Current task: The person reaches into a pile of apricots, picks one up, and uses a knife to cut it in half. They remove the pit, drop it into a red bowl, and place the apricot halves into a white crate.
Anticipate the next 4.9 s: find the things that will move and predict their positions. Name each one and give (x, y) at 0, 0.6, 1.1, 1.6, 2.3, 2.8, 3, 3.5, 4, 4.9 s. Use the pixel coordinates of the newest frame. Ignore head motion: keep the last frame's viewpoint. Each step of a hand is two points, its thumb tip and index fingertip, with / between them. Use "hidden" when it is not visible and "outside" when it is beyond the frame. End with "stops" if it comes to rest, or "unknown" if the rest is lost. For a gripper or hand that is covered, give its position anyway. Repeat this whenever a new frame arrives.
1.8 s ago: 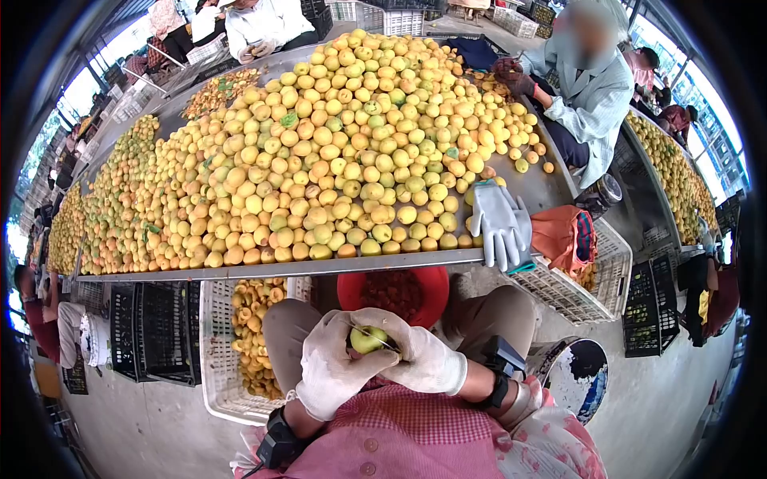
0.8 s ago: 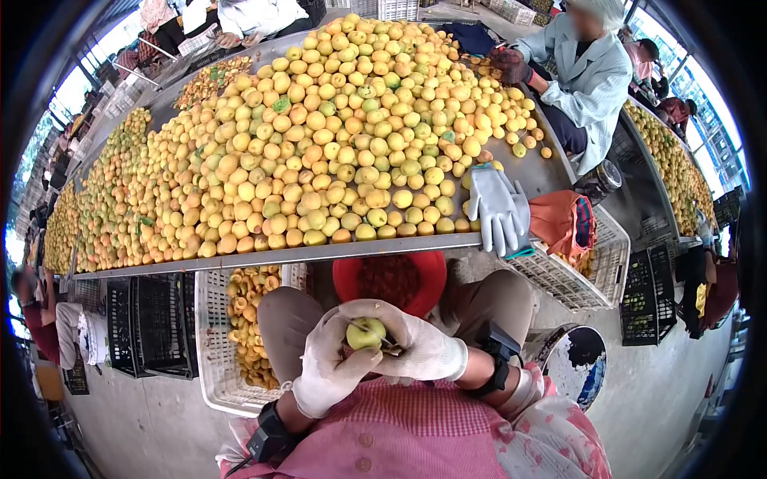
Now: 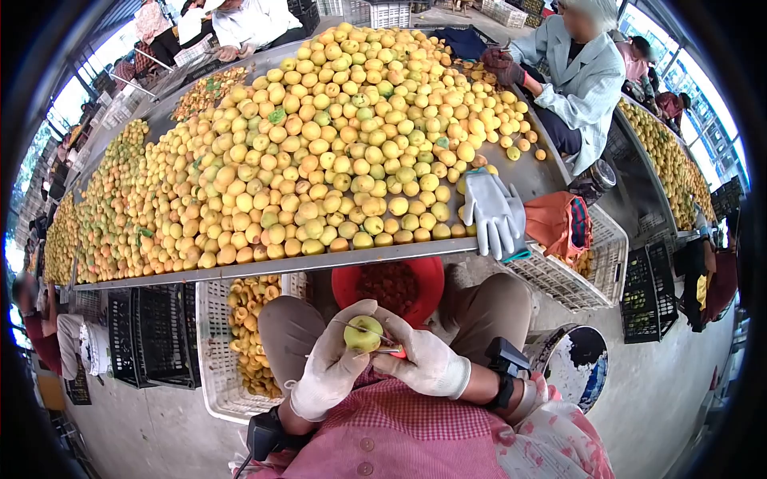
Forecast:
greenish-yellow apricot: (363, 334) (357, 325) (359, 336) (355, 337) (355, 333) (358, 333) (359, 332) (361, 334) (368, 327) (366, 319)
red-handled curved knife: (388, 344) (394, 341) (436, 315) (399, 338) (393, 345) (393, 344) (393, 344) (392, 347) (395, 341) (393, 333)
left hand: (371, 360)/(374, 308) (359, 347)/(360, 299) (375, 364)/(366, 306) (369, 370)/(366, 313) (346, 358)/(362, 302) (349, 355)/(367, 303) (351, 353)/(369, 303) (375, 361)/(368, 305) (374, 348)/(363, 297) (378, 341)/(362, 298)
right hand: (374, 363)/(372, 308) (381, 361)/(384, 297) (412, 339)/(393, 294) (391, 359)/(383, 293) (384, 365)/(384, 301) (386, 364)/(387, 303) (386, 364)/(387, 301) (384, 366)/(384, 305) (384, 359)/(391, 293) (379, 350)/(386, 289)

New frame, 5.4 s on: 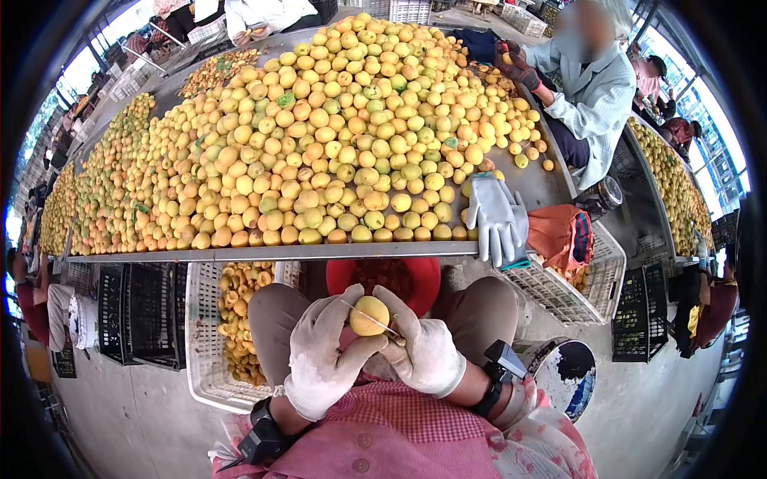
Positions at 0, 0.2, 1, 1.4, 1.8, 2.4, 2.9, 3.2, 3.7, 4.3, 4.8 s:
greenish-yellow apricot: (369, 316) (363, 318) (344, 352) (340, 356) (342, 339) (353, 340) (358, 331) (354, 328) (332, 327) (228, 358) (237, 341)
red-handled curved knife: (393, 333) (385, 333) (364, 359) (356, 364) (354, 343) (368, 347) (374, 336) (365, 330) (350, 321) (194, 323) (292, 335)
left hand: (378, 340)/(356, 293) (376, 337)/(357, 296) (364, 362)/(352, 334) (354, 365)/(352, 338) (362, 355)/(338, 323) (367, 347)/(348, 331) (360, 341)/(359, 318) (354, 342)/(349, 317) (333, 331)/(332, 316) (236, 356)/(232, 333) (247, 351)/(237, 322)
right hand: (372, 348)/(386, 286) (370, 346)/(381, 285) (349, 377)/(324, 334) (346, 390)/(321, 346) (346, 366)/(326, 318) (352, 365)/(341, 324) (358, 355)/(348, 306) (351, 356)/(343, 315) (334, 349)/(334, 319) (190, 347)/(175, 285) (275, 347)/(268, 323)

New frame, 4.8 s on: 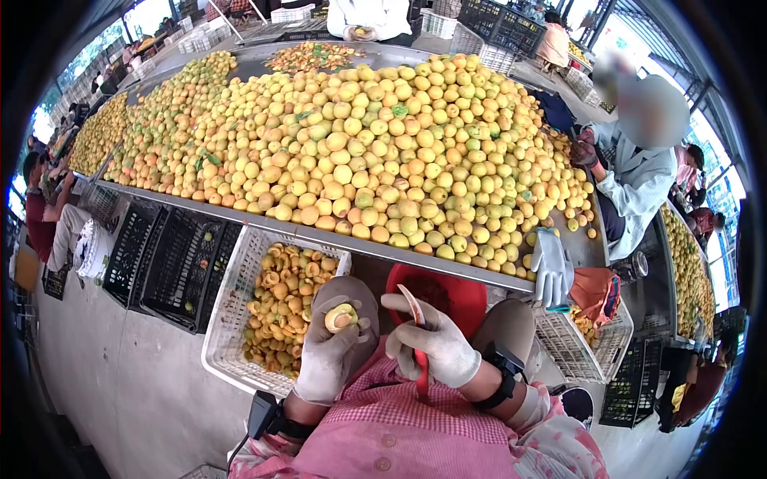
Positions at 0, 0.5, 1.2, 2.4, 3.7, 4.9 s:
greenish-yellow apricot: (342, 319) (423, 339) (459, 320) (469, 342) (476, 302) hidden
red-handled curved knife: (418, 321) (561, 328) (558, 348) (540, 290) (478, 295) (476, 303)
left hand: (353, 331)/(346, 300) (446, 347)/(435, 326) (482, 328)/(469, 313) (489, 354)/(490, 344) (474, 315)/(473, 283) (335, 266)/(326, 264)
right hand: (405, 329)/(386, 307) (530, 330)/(515, 323) (508, 330)/(515, 306) (508, 297)/(500, 291) (471, 309)/(458, 290) (466, 320)/(465, 296)

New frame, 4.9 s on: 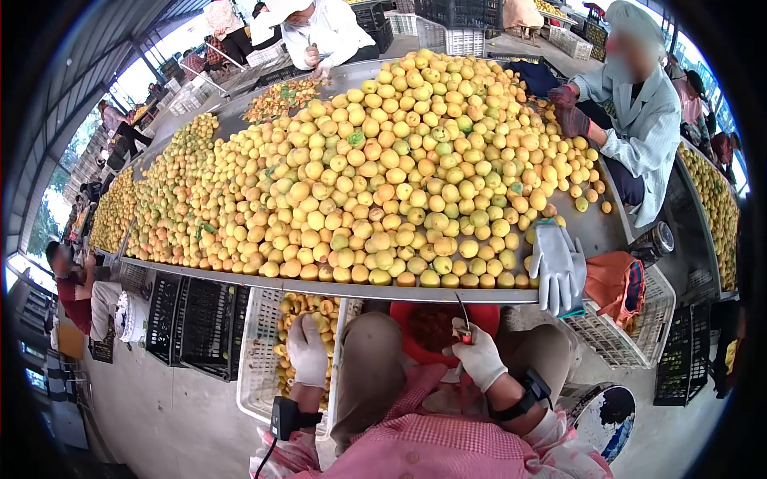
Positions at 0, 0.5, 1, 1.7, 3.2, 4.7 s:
red-handled curved knife: (466, 328) (511, 337) (513, 320) (515, 294) (494, 306) (482, 355)
yellow apricot: hidden hidden hidden hidden (441, 298) (444, 349)
left hand: (308, 319)/(306, 315) (287, 249)/(280, 236) (313, 175)/(303, 174) (381, 196)/(371, 195) (450, 318)/(428, 273) (450, 370)/(451, 329)
right hand: (455, 349)/(455, 321) (489, 346)/(478, 343) (553, 264)/(540, 265) (485, 294)/(478, 295) (471, 308)/(462, 299) (455, 371)/(456, 328)

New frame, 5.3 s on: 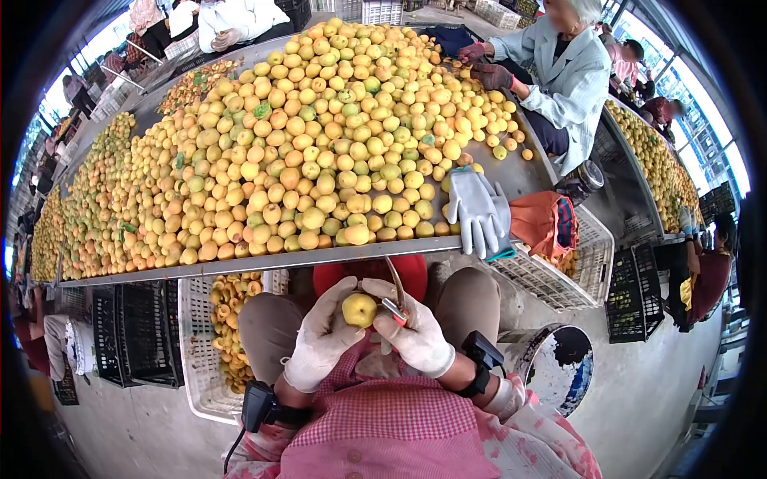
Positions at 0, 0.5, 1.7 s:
red-handled curved knife: (399, 305) (386, 311) (382, 311)
left hand: (361, 331)/(352, 282) (345, 316)/(345, 277) (356, 308)/(370, 285)
right hand: (374, 325)/(368, 290) (383, 330)/(383, 280) (373, 326)/(390, 275)

